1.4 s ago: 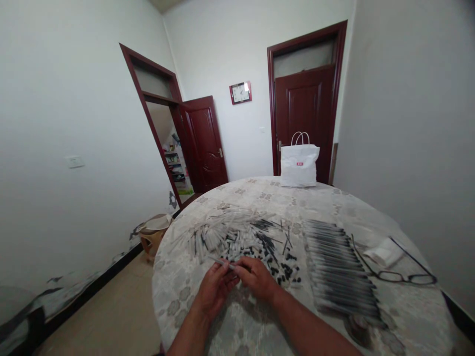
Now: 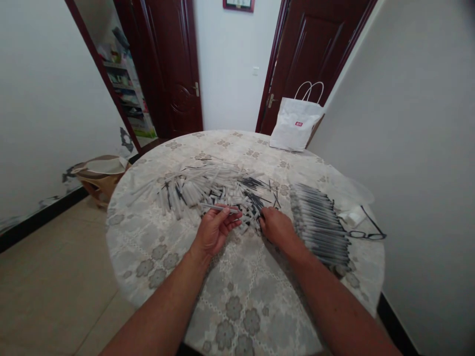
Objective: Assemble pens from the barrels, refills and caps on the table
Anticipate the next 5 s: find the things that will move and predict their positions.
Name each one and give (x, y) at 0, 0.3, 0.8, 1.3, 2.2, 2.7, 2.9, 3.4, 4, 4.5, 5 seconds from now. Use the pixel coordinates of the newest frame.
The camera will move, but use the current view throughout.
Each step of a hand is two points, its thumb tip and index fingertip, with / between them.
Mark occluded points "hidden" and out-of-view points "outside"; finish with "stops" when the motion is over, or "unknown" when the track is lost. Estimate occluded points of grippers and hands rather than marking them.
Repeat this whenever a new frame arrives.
translucent pen barrel: (223, 209) (223, 209) (221, 211) (217, 207) (230, 218) (232, 218) (228, 216) (224, 212) (226, 214) stops
left hand: (231, 210)/(227, 209) (233, 210)/(231, 211) (231, 210)/(228, 211) (228, 208)/(224, 209) (241, 222)/(239, 222) (239, 218)/(238, 219) (236, 215)/(233, 216) (232, 213)/(230, 212) (236, 215)/(234, 213) (238, 216)/(234, 214) (240, 217)/(235, 215)
right hand: (261, 219)/(263, 217) (260, 219)/(255, 214) (259, 219)/(255, 216) (249, 226)/(247, 223) (252, 212)/(247, 215) (253, 219)/(247, 218) stops

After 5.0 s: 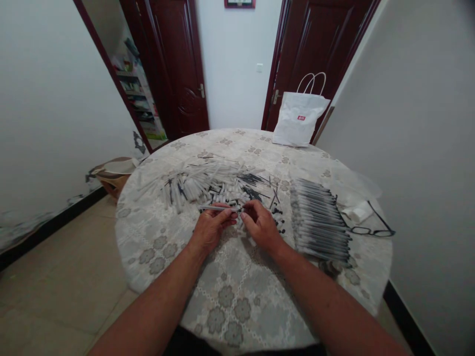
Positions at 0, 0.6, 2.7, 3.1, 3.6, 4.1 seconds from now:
translucent pen barrel: (220, 209) (222, 210) (245, 201) (243, 203) (238, 204) (235, 206)
left hand: (232, 210)/(230, 209) (234, 212)/(232, 211) (223, 207)/(221, 204) (221, 206)/(217, 202) (216, 204)/(214, 205) (216, 203)/(214, 204)

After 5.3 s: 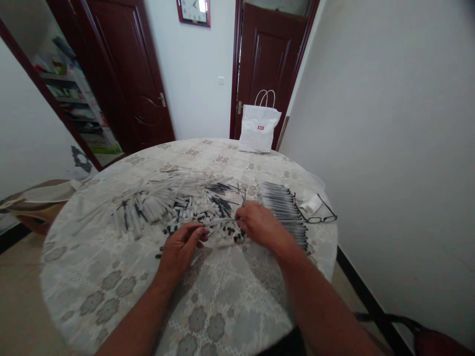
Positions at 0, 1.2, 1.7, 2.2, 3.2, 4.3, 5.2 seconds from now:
translucent pen barrel: hidden hidden hidden hidden hidden (202, 217) (188, 227)
bunch of translucent pen barrels: (154, 207) (154, 207) (148, 214) (169, 211) (184, 210) (180, 212) (180, 212)
left hand: (204, 229)/(203, 228) (216, 252)/(217, 252) unknown
right hand: (241, 220)/(239, 221) (178, 222)/(181, 204) (139, 223)/(146, 210) (167, 220)/(168, 211) (195, 223)/(195, 214) (214, 204)/(212, 200) (236, 224)/(238, 224)

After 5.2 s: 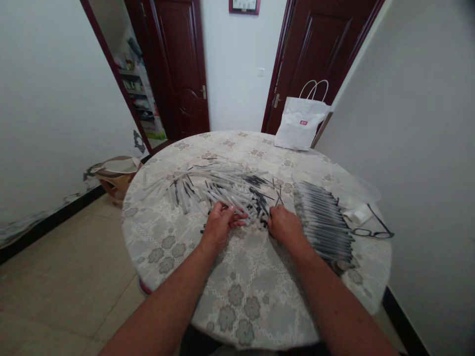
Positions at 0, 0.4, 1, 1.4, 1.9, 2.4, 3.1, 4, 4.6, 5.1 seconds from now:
translucent pen barrel: (231, 210) (230, 208) (223, 205) (219, 203) (224, 207) (235, 214) (227, 207) (231, 210) stops
thin black pen refill: (266, 206) (264, 198) (262, 195) (262, 196) (251, 213) hidden hidden hidden hidden hidden
left hand: (236, 206)/(232, 208) (235, 205)/(230, 207) (231, 204)/(226, 205) (224, 200)/(220, 203) (227, 202)/(224, 205) (247, 217)/(242, 215) (233, 206)/(230, 207) (235, 208)/(233, 210) stops
right hand: (271, 217)/(272, 216) (273, 210)/(275, 210) (268, 212)/(266, 216) (270, 212)/(268, 216) (264, 215)/(263, 219) (258, 209)/(250, 212) (278, 223)/(275, 224) (259, 214)/(257, 212) (251, 216)/(250, 214) (250, 215)/(249, 213)

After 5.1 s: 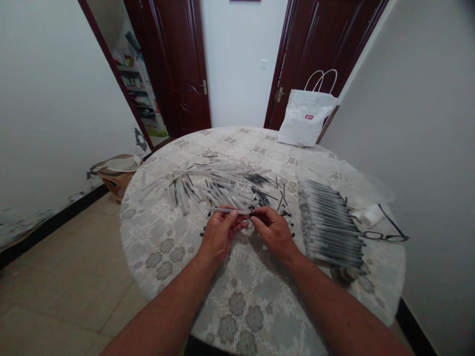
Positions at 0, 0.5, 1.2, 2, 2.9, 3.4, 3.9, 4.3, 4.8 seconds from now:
translucent pen barrel: (232, 212) (230, 212) (232, 215) (233, 214) (236, 217) (236, 215) (254, 204) (269, 193) (269, 195)
left hand: (239, 212)/(234, 210) (241, 213)/(237, 213) (242, 215)/(238, 214) (243, 215)/(240, 214) (244, 217)/(241, 217) (245, 216)/(241, 216) (247, 217)/(246, 215) (253, 221)/(257, 213) (251, 218)/(252, 216)
right hand: (252, 219)/(251, 215) (254, 220)/(252, 217) (255, 222)/(254, 221) (257, 219)/(256, 225) (258, 220)/(258, 232) (257, 220)/(259, 232) (268, 211)/(264, 209) (283, 202)/(280, 200) (282, 202)/(279, 199)

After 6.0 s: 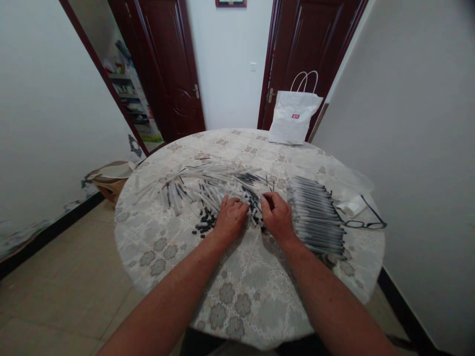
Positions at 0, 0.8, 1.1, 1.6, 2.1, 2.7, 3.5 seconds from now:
translucent pen barrel: (252, 192) (239, 200) (237, 199) (236, 201) (233, 203) (234, 206) (249, 212)
left hand: (245, 214)/(248, 212) (206, 188)/(208, 187) (208, 188)/(211, 188) (215, 191)/(216, 190) (218, 191)/(219, 191) (222, 194)/(223, 194) (239, 207)/(241, 208)
right hand: (263, 199)/(262, 197) (259, 207)/(257, 212) (257, 208)/(255, 211) (253, 210)/(251, 209) (245, 215)/(241, 209) (245, 211)/(242, 213) (261, 218)/(257, 217)

